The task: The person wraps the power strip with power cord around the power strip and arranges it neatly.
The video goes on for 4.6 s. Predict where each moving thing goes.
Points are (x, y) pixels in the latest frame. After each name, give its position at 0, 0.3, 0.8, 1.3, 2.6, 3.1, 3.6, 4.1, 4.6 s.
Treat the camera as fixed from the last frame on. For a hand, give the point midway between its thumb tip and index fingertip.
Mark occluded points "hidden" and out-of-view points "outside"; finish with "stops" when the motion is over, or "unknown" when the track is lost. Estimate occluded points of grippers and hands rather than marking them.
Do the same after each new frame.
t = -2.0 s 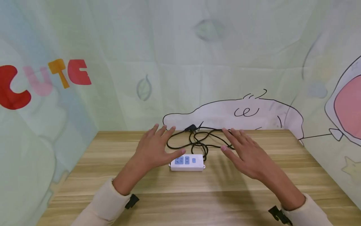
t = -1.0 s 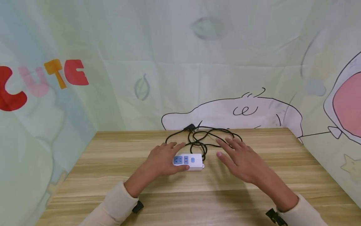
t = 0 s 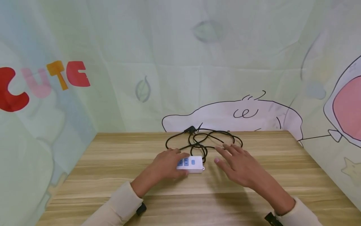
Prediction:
right hand: (209, 152) (207, 153) (205, 155) (203, 156) (200, 157) (197, 153) (196, 153) (199, 152) (201, 152)

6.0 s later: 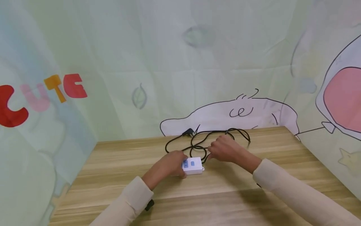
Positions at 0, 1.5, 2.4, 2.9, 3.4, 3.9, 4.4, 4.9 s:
white power strip with black cord: (190, 166) (190, 158) (190, 143) (190, 146) (190, 156) (192, 167) (194, 168) (194, 164)
left hand: (180, 167) (183, 159) (184, 146) (180, 147) (180, 157) (183, 165) stops
right hand: (206, 155) (204, 141) (194, 153) (195, 161) (195, 168) (196, 160) (201, 153) (203, 143)

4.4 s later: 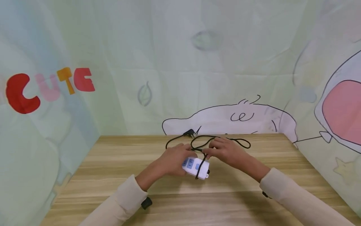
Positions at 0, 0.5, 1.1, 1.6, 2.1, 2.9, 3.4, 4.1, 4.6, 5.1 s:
white power strip with black cord: (193, 167) (194, 163) (198, 155) (200, 149) (199, 144) (191, 136) (190, 139) (194, 153) (197, 157) (200, 152)
left hand: (185, 164) (186, 163) (191, 155) (194, 149) (192, 144) (183, 138) (181, 140) (186, 152) (190, 155) (194, 152)
right hand: (200, 153) (204, 144) (201, 142) (198, 143) unknown

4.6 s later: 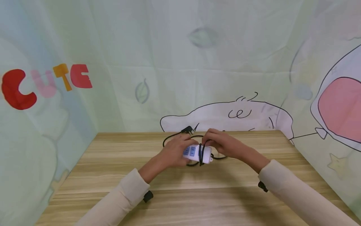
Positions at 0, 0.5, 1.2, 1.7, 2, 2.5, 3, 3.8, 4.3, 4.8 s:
white power strip with black cord: (195, 153) (198, 148) (198, 142) (200, 138) (199, 135) (198, 133) (188, 131) (178, 131) (184, 136) (195, 150)
left hand: (188, 152) (192, 148) (193, 143) (195, 139) (195, 137) (193, 134) (181, 132) (171, 132) (175, 137) (186, 148)
right hand: (198, 143) (198, 135) (193, 135) (198, 142) (194, 139) (194, 142) (189, 149) (190, 152) (192, 143) (192, 141)

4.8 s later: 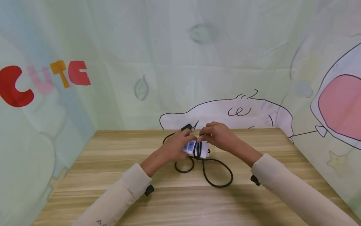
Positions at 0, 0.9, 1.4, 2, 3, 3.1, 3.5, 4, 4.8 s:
white power strip with black cord: (194, 148) (197, 146) (197, 141) (197, 131) (191, 125) (188, 123) (189, 124) (189, 123) (185, 126)
left hand: (186, 145) (189, 145) (190, 142) (190, 133) (181, 125) (179, 124) (180, 125) (181, 125) (176, 127)
right hand: (192, 138) (193, 133) (192, 128) (193, 137) (187, 138) (186, 141) (186, 144) (181, 149) (189, 146)

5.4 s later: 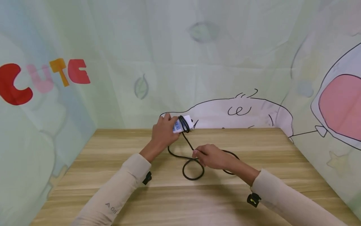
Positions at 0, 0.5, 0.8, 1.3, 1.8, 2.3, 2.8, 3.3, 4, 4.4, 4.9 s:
white power strip with black cord: (181, 124) (182, 130) (184, 134) (188, 140) (191, 142) (193, 144) (194, 145) (194, 140) (193, 131) (189, 128) (184, 126)
left hand: (173, 125) (173, 130) (174, 134) (178, 138) (182, 140) (182, 143) (183, 143) (184, 140) (184, 133) (179, 131) (174, 130)
right hand: (187, 153) (186, 149) (187, 144) (190, 133) (190, 129) (187, 130) (189, 129) (193, 130) (194, 139) (192, 140) (191, 143)

